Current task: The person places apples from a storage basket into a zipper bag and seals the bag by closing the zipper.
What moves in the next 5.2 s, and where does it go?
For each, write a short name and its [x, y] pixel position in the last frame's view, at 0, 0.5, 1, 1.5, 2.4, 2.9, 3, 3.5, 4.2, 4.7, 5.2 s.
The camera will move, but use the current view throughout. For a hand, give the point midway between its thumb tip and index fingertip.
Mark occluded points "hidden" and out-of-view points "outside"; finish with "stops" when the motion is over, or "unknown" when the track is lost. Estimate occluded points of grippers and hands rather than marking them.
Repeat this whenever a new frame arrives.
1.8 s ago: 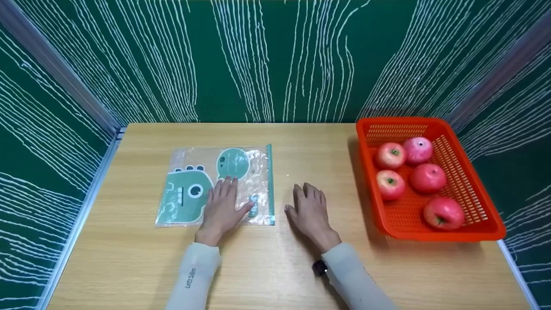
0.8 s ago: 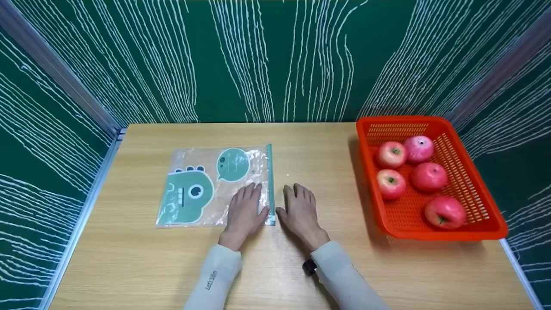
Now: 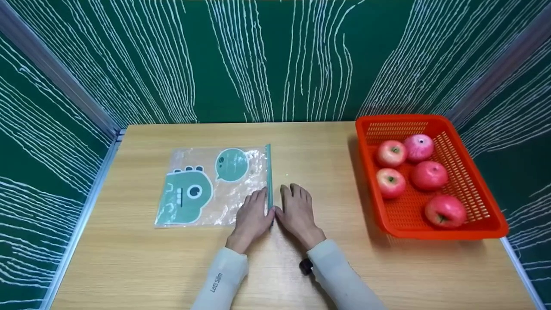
clear zipper bag with green dinosaur print: [219, 186] [219, 186] [218, 187] [220, 186] [225, 185] [227, 185] [227, 186] [231, 186] [236, 184] stops
left hand: [281, 196] [277, 194] [277, 194] [277, 196] [275, 187] [273, 185] [273, 185] [275, 184] [274, 181] [279, 183] [282, 184]
right hand: [290, 195] [285, 196] [281, 197] [283, 197] [290, 194] [292, 195] [292, 195] [296, 194] [300, 192] [303, 190] [310, 185]

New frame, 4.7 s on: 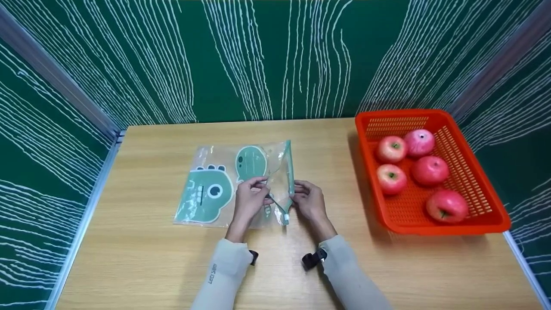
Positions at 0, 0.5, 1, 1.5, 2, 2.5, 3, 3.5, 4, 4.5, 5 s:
right hand: [303, 188] [310, 183] [314, 181] [324, 179] [341, 171] [358, 165] [374, 162] [390, 162] [397, 166] [400, 169] [403, 173]

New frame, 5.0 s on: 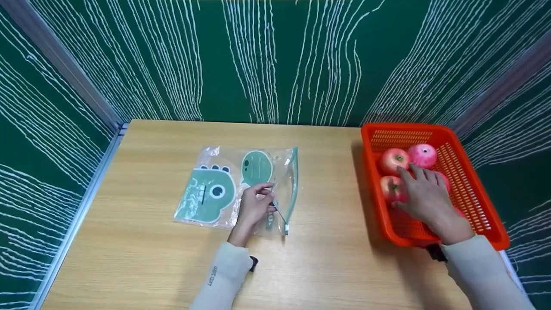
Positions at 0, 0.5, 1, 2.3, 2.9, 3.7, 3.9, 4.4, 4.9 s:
red and yellow apple: [393, 189] [393, 189] [393, 189] [392, 188] [392, 188] [397, 187] [399, 185] [400, 177] [395, 173]
right hand: [406, 186] [403, 186] [400, 188] [399, 185] [399, 189] [406, 185] [408, 183] [412, 175] [408, 174]

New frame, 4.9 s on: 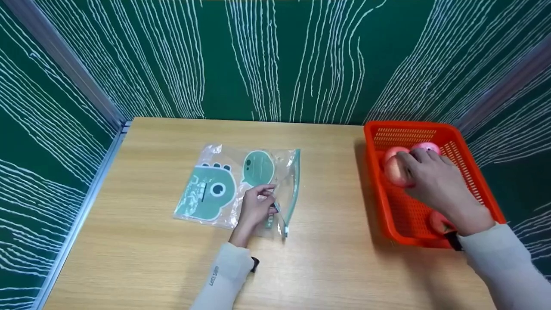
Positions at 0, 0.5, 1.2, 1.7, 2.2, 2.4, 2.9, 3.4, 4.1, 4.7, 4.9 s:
red and yellow apple: [398, 171] [381, 172] [353, 178] [339, 185] [326, 191] [321, 192] [309, 193] [298, 190] [293, 183] [291, 179] [289, 178]
right hand: [411, 173] [395, 173] [366, 180] [351, 187] [337, 192] [331, 193] [320, 192] [310, 189] [303, 180] [301, 176] [300, 175]

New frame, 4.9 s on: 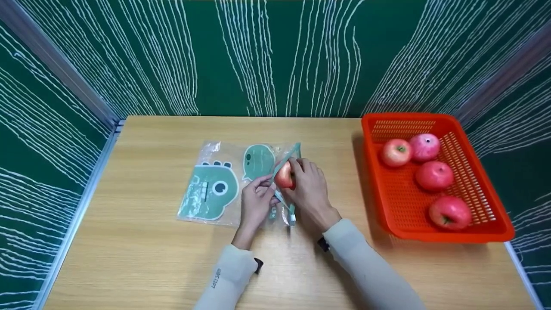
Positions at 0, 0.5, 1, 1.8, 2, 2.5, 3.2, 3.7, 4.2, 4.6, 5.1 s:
right hand: [297, 171] [296, 169] [294, 166] [301, 174] [306, 176] [325, 177] [358, 174] [377, 173] [396, 169] [410, 161] [412, 158]

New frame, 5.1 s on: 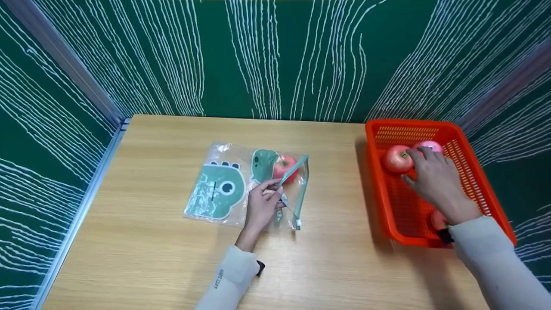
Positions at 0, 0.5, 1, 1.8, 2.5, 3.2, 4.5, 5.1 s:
red and yellow apple: [398, 159] [398, 159] [398, 159] [396, 158] [395, 164] [398, 168] [394, 165] [376, 169]
right hand: [415, 164] [412, 162] [409, 159] [409, 155] [410, 160] [412, 168] [408, 167] [389, 170]

